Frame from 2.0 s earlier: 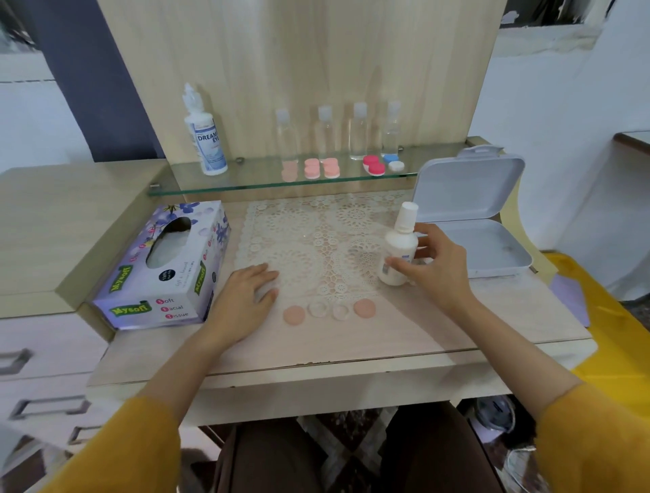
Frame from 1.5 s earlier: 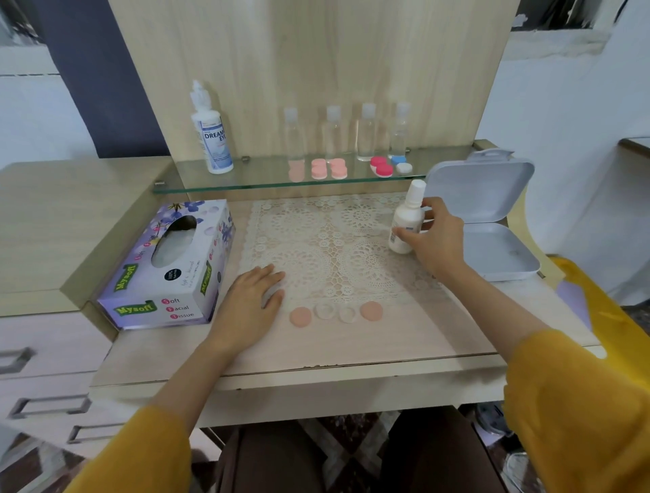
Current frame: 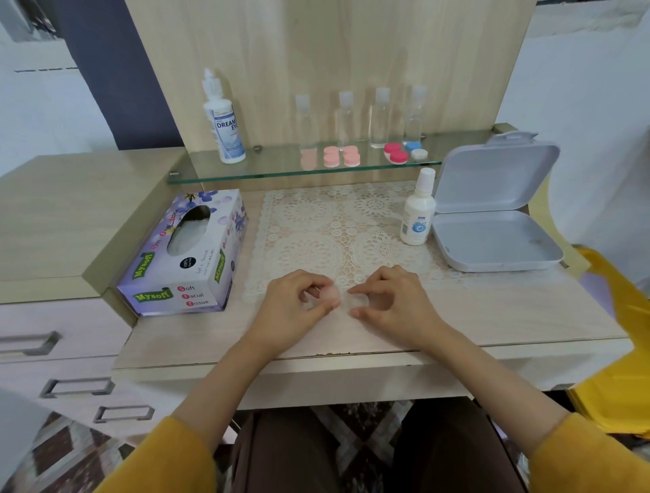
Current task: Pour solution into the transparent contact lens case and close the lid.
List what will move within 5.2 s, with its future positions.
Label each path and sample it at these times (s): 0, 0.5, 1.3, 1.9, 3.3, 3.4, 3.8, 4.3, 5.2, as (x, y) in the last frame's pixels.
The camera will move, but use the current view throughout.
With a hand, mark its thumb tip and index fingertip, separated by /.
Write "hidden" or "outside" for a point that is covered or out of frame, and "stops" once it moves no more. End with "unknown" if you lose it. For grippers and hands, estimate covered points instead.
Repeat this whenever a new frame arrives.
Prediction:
peach lens case cap: (329, 294) (336, 305) stops
peach lens case cap: (380, 300) (380, 300) (380, 300) (380, 300) (386, 304) (382, 295) (360, 301) stops
left hand: (337, 298)/(336, 283) (349, 315)/(338, 295) (358, 322)/(336, 298) (352, 314)/(342, 294) (344, 311)/(343, 286) (345, 312)/(344, 286) (346, 310)/(345, 291) stops
right hand: (346, 307)/(345, 289) (348, 311)/(353, 295) (350, 311)/(355, 298) (345, 311)/(356, 299) (386, 302)/(380, 295) (384, 294)/(375, 287) (364, 296)/(359, 300) (356, 297)/(350, 298) (358, 296)/(359, 299)

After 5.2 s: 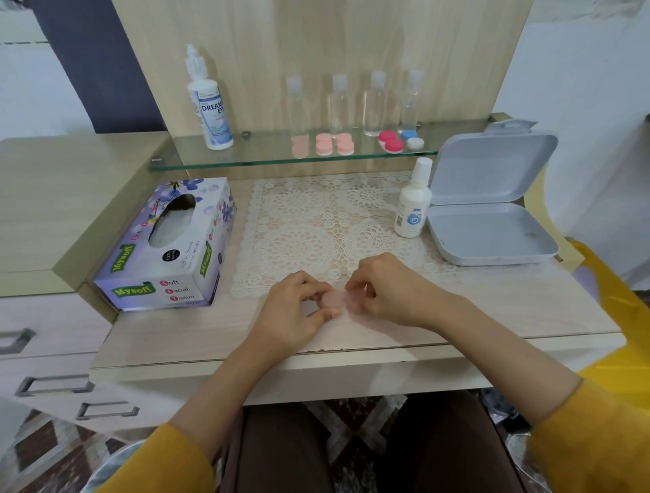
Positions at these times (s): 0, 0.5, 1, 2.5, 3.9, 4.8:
peach lens case cap: (354, 298) (352, 295) (348, 283) hidden hidden hidden
left hand: (340, 308)/(337, 288) (337, 309)/(342, 290) (336, 304)/(335, 287) (373, 141)/(356, 148) (401, 142)/(399, 126) (400, 136)/(402, 127)
right hand: (351, 291)/(352, 293) (348, 298)/(342, 286) (395, 278)/(395, 250) (406, 286)/(401, 267) stops

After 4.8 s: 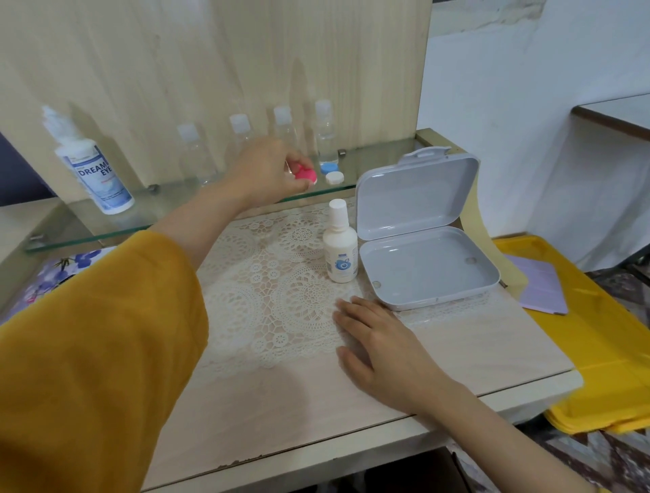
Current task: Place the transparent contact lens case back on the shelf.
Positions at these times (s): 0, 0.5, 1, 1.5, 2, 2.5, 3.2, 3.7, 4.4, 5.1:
white lens case base: (306, 180) (265, 310) (274, 358) (277, 355) (273, 359) (271, 361) (268, 362) stops
red lens case cap: (307, 177) (263, 322) (256, 370) (258, 364) (249, 367) (245, 373) (242, 374) (205, 380) (201, 392) (201, 392)
red lens case cap: (301, 169) (265, 296) (286, 349) (289, 350) (287, 356) (285, 356) (281, 359) (280, 360) (276, 360) (277, 364)
left hand: (311, 176)/(315, 164) (273, 331)/(274, 312) (255, 373)/(272, 354) (265, 365)/(272, 335) (271, 367)/(259, 346) (269, 376)/(260, 328) (277, 377)/(252, 355) (233, 380)/(218, 350) (258, 382)/(253, 347) (258, 378)/(252, 355)
right hand: (340, 348)/(336, 319) (334, 345)/(328, 308) (303, 343)/(294, 307) (281, 358)/(274, 339) (276, 368)/(279, 356) (274, 368)/(275, 354) (277, 370)/(270, 355) (271, 374)/(271, 353) (266, 372)/(271, 349) (263, 378)/(275, 358)

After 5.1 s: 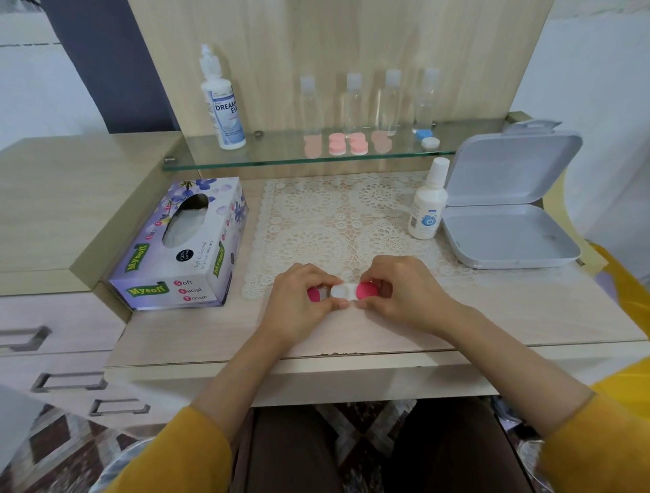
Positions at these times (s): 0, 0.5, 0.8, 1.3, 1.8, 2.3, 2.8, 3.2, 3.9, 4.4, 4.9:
white lens case base: (352, 292) (352, 292) (354, 292) (353, 291) (353, 290) (353, 290) (379, 271) (479, 239) (509, 225) stops
red lens case cap: (367, 291) (365, 291) (367, 292) (366, 290) (394, 291) stops
left hand: (349, 300)/(344, 281) (350, 301)/(344, 282) (351, 300)/(344, 281) (352, 301)/(345, 281) (348, 299)/(344, 280) (347, 299)/(344, 279) (343, 292)/(339, 275) (377, 269)/(375, 256) (411, 286)/(404, 262) stops
right hand: (354, 300)/(363, 287) (367, 296)/(353, 285) (355, 295)/(364, 285) (360, 290)/(356, 286) (389, 289)/(383, 281) (354, 298)/(360, 272) (389, 280)/(388, 267) (485, 247)/(492, 238) (516, 239)/(518, 220) (517, 238)/(507, 218) (517, 238)/(504, 218)

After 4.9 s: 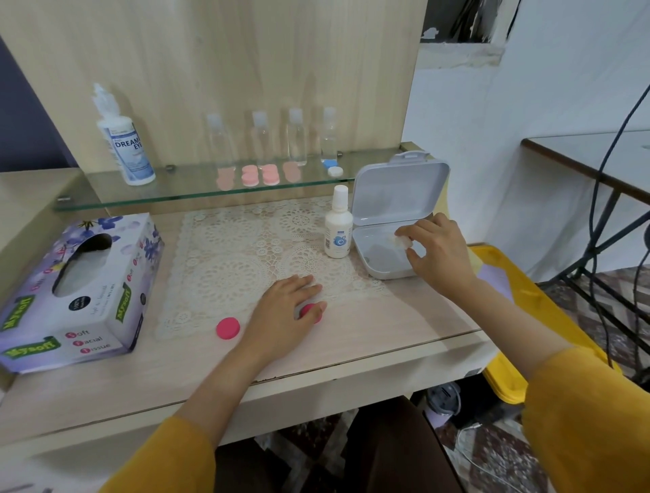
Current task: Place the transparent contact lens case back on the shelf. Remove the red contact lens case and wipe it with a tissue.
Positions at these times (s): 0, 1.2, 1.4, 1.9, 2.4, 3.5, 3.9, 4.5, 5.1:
white lens case base: (404, 241) (295, 290) (269, 308) (265, 313) stops
white tissue: (81, 270) (81, 270) (81, 270) (81, 270) (81, 270) (89, 266) (73, 268) (61, 249) (156, 244)
left hand: (324, 303)/(322, 279) (238, 282)/(240, 271) (202, 305)/(215, 289) (172, 277)/(184, 265) (87, 260)/(97, 248) (96, 267)/(102, 265) (87, 248)/(95, 246) (79, 243)/(68, 225) (173, 231)/(168, 205)
right hand: (414, 250)/(400, 234) (301, 291)/(301, 278) (276, 306)/(272, 295) (274, 319)/(272, 300) (274, 323)/(273, 299) (275, 325)/(274, 301) (275, 325)/(274, 302) (275, 325)/(274, 301) (277, 293)/(276, 280)

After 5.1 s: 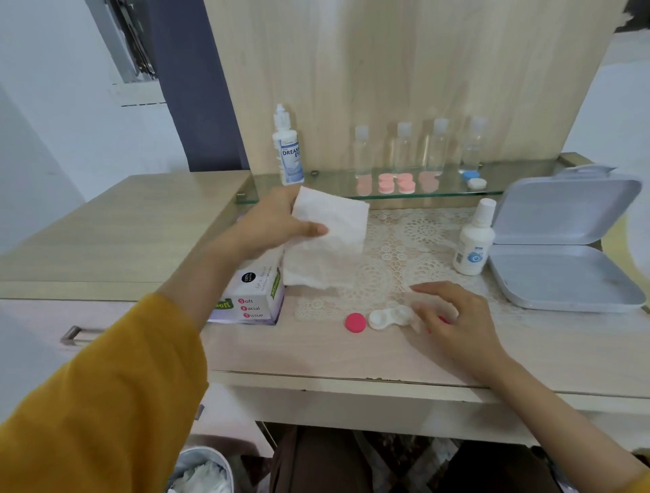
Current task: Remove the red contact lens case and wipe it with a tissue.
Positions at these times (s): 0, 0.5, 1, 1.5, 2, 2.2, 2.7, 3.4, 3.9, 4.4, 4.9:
white tissue: (325, 239) (387, 297) (391, 308) (391, 295) (388, 302) (384, 294) (354, 305) (385, 318) stops
left hand: (329, 229)/(327, 206) (378, 297)/(381, 232) (381, 307)/(377, 279) (374, 281)/(372, 276) (376, 275)/(383, 267) (381, 289)/(373, 266) (361, 287)/(367, 285) (381, 315)/(383, 312) (382, 317)/(381, 310) (377, 313)/(383, 310) (377, 315)/(382, 312)
right hand: (410, 300)/(407, 287) (408, 293)/(404, 258) (405, 287)/(403, 283) (394, 293)/(409, 296) (388, 305)/(402, 297) (387, 299)/(405, 287) (399, 315)/(397, 288) (399, 323)/(395, 312) (402, 321)/(397, 308) stops

